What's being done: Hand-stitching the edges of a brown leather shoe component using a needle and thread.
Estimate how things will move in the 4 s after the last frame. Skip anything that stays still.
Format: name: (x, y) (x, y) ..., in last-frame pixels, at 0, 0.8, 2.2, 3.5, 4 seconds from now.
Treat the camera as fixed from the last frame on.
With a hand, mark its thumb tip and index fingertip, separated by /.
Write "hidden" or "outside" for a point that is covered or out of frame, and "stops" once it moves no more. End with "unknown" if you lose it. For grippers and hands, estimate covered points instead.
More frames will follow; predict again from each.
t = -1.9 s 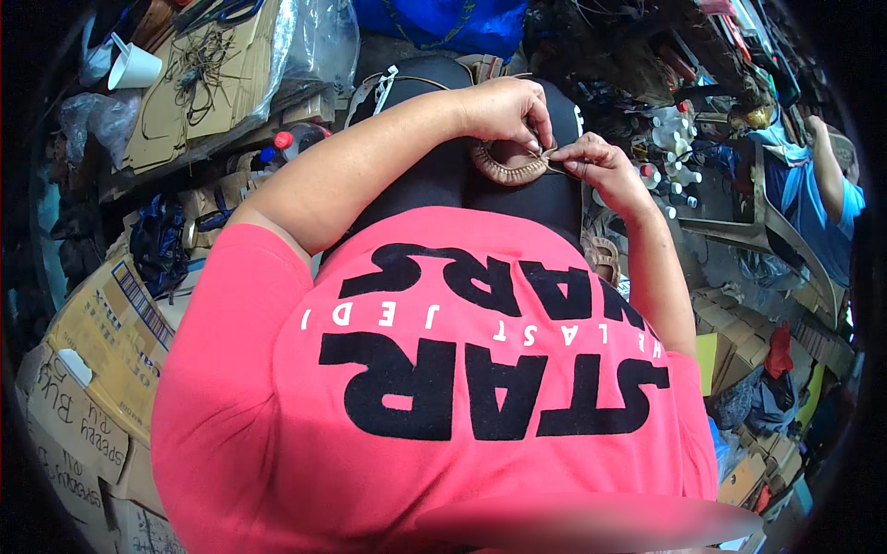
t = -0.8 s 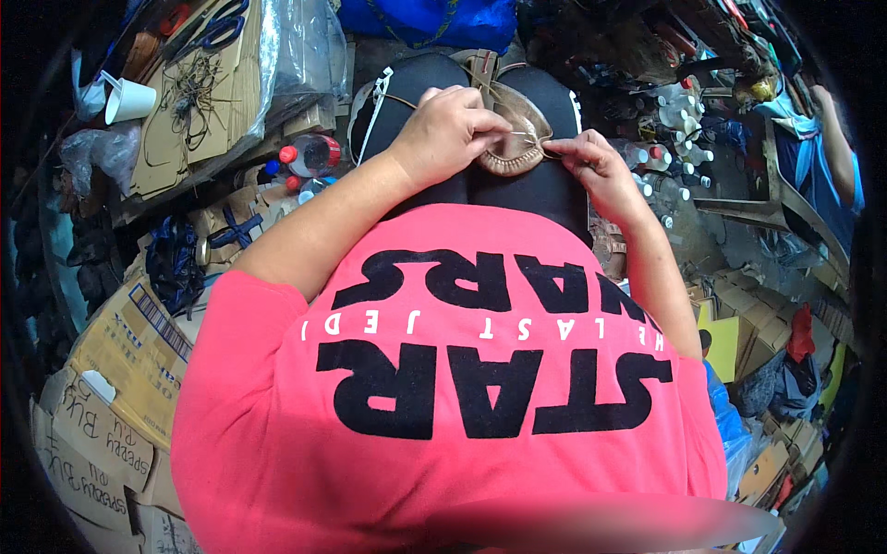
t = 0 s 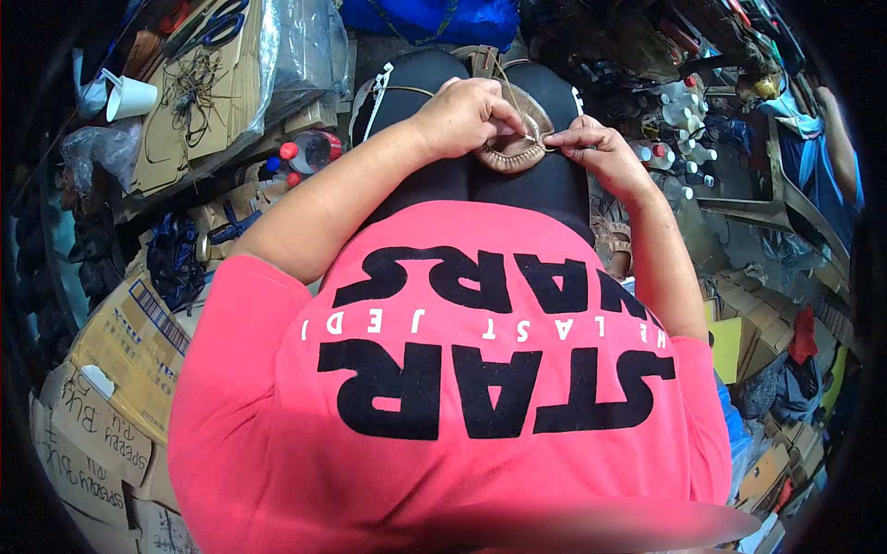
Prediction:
brown leather shoe upper: (516, 130) (514, 118) (496, 122) (505, 108) (505, 131)
tan thread with needles: (532, 138) (533, 135) (533, 122) (513, 132) (554, 138)
left hand: (503, 128)/(518, 125) (513, 136)/(515, 123) (508, 136)/(508, 133) (63, 138)/(56, 134) (535, 133)/(542, 121)
right hand: (568, 155)/(547, 141) (548, 149)/(542, 134) (553, 147)/(554, 143) (727, 289)/(728, 282) (576, 145)/(573, 132)

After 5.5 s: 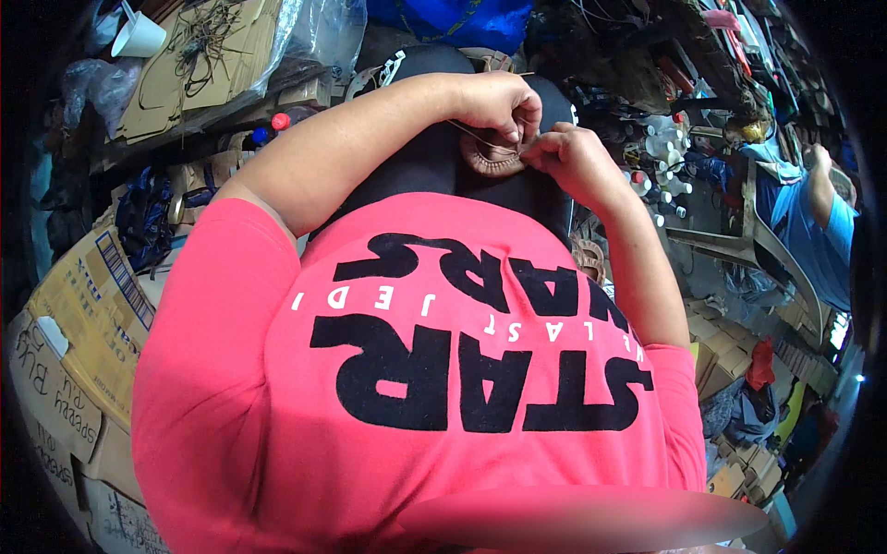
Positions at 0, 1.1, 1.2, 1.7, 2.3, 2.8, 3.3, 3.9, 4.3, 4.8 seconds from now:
brown leather shoe upper: (492, 147) (515, 122) (515, 122) (515, 122) (509, 126) (509, 110) (508, 120) (510, 120) (512, 115) (503, 150)
tan thread with needles: (510, 150) (540, 141) (537, 140) (500, 124) (548, 152) (401, 101) (407, 111) (547, 183) (554, 175) (541, 171)
left hand: (511, 141)/(528, 137) (472, 17)/(511, 61) (457, 17)/(485, 66) (334, 63)/(339, 62) (470, 148)/(486, 133) (492, 171)/(495, 143) (503, 185)/(502, 162) (498, 191)/(498, 168) (504, 188)/(504, 163) (532, 145)/(545, 139)
right hand: (540, 162)/(529, 156) (623, 117)/(591, 109) (615, 120)/(601, 127) (626, 198)/(624, 197) (525, 134)/(530, 120) (533, 144)/(538, 158) (534, 159)/(540, 161) (552, 195)/(568, 218) (584, 182)/(581, 184) (571, 188)/(563, 174)

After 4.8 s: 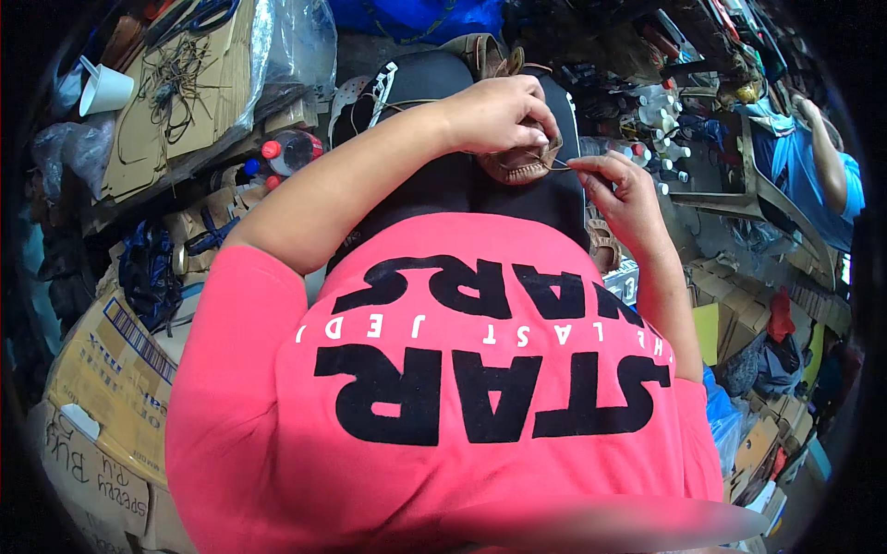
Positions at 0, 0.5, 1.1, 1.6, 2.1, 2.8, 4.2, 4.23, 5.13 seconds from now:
brown leather shoe upper: (518, 152) (512, 148) (512, 148) (513, 143) (509, 143) (525, 124) stops
tan thread with needles: (557, 168) (551, 162) (545, 157) (547, 148) (540, 145) (527, 146) (537, 146) stops
left hand: (540, 140)/(552, 131) (547, 143)/(553, 145) (531, 148)/(547, 146) (533, 140)/(545, 137) (534, 141)/(545, 135) (483, 146)/(497, 139) (503, 137)/(520, 135) (503, 137)/(520, 135) (497, 137)/(511, 134)
right hand: (585, 179)/(575, 165) (571, 178)/(565, 166) (579, 173)/(558, 156) (580, 155)/(561, 146) (562, 153)/(550, 143) (564, 182)/(548, 156) (566, 163)/(547, 149) (566, 164)/(547, 148) (557, 166)/(545, 146)

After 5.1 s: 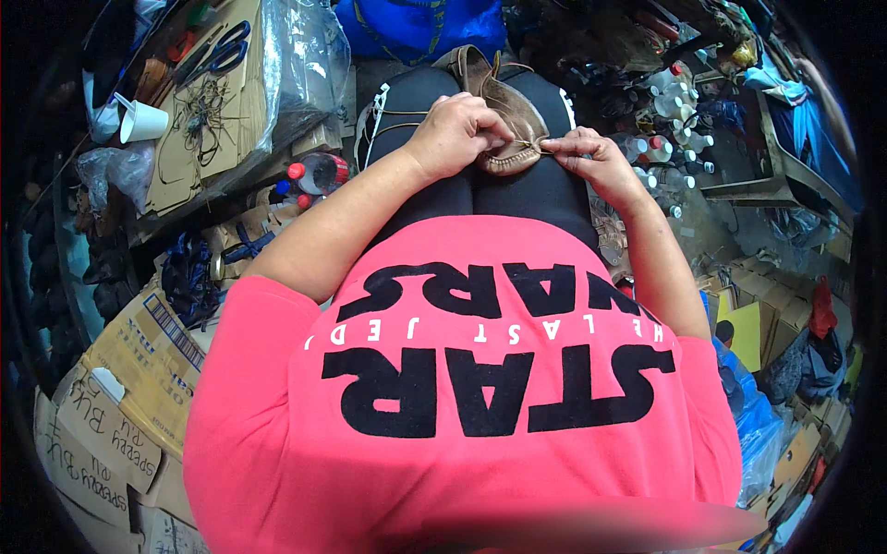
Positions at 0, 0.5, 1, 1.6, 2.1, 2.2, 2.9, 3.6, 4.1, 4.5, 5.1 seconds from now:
brown leather shoe upper: (510, 118) (507, 143) (511, 126) (514, 118) (516, 115) (508, 115) (508, 114) (503, 122) (485, 139) stops
tan thread with needles: (532, 144) (527, 138) (530, 142) (540, 146) (562, 155) (558, 160) (549, 171) (540, 153) (511, 143) (539, 156) (521, 128)
left hand: (493, 140)/(506, 135) (505, 134)/(514, 130) (512, 145)/(513, 135) (502, 144)/(504, 136) (514, 152)/(514, 146) (521, 155)/(511, 148) (531, 178)/(503, 153) (513, 150)/(509, 145) (384, 119)/(386, 120) (454, 103)/(461, 132) unknown
right hand: (558, 162)/(542, 144) (554, 155)/(538, 140) (542, 151)/(538, 140) (562, 156)/(565, 151) (611, 154)/(611, 155) (606, 165)/(608, 166) (556, 198)/(571, 186) (567, 157)/(570, 151) (627, 172)/(625, 173) (661, 110)/(644, 124) (718, 273)/(718, 269)

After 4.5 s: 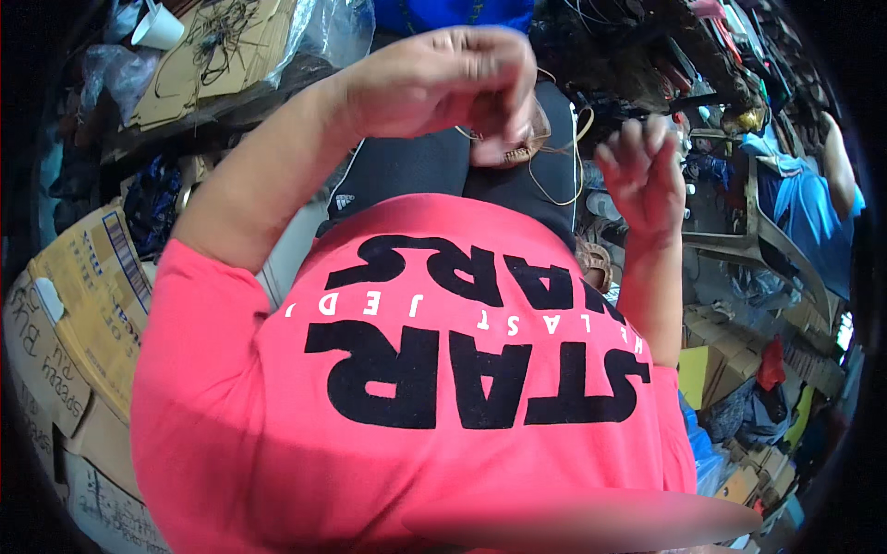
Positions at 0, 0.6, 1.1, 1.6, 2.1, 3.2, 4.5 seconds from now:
brown leather shoe upper: (516, 138) (516, 138) (500, 138) (504, 132) (501, 131) (509, 120) (504, 114)
tan thread with needles: (554, 150) (515, 135) (541, 146) (537, 152) (534, 152) (527, 153) (519, 139)
right hand: (669, 142)/(651, 150) (675, 311)/(676, 307) (559, 152)/(557, 140) (541, 165)/(546, 155) (546, 172)/(540, 159) (547, 148)/(542, 149) (640, 200)/(624, 212)

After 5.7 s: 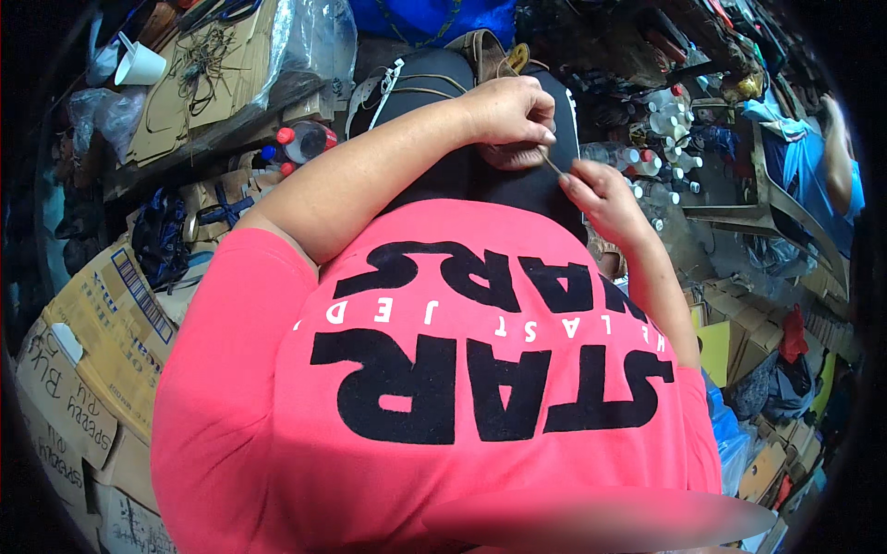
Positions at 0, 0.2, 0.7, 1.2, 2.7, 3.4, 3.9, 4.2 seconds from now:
brown leather shoe upper: (510, 141) (505, 133) (507, 134) (506, 131) (505, 135) (503, 109) stops
tan thread with needles: (550, 162) (559, 166) (547, 153) (540, 146) (535, 143) (508, 139) (525, 143) (524, 143)
left hand: (548, 142)/(537, 128) (543, 134)/(537, 126) (535, 136)/(539, 135) (528, 133)/(542, 136) (522, 141)/(539, 135) (473, 136)/(480, 131) (487, 130)/(501, 129) (488, 134)/(503, 132)
right hand: (566, 180)/(584, 192) (595, 185)/(598, 198) (567, 165)/(556, 151) (560, 164)/(554, 148) (553, 153)/(545, 141) (557, 173)/(539, 150) (572, 161)/(541, 143) (564, 160)/(540, 142)

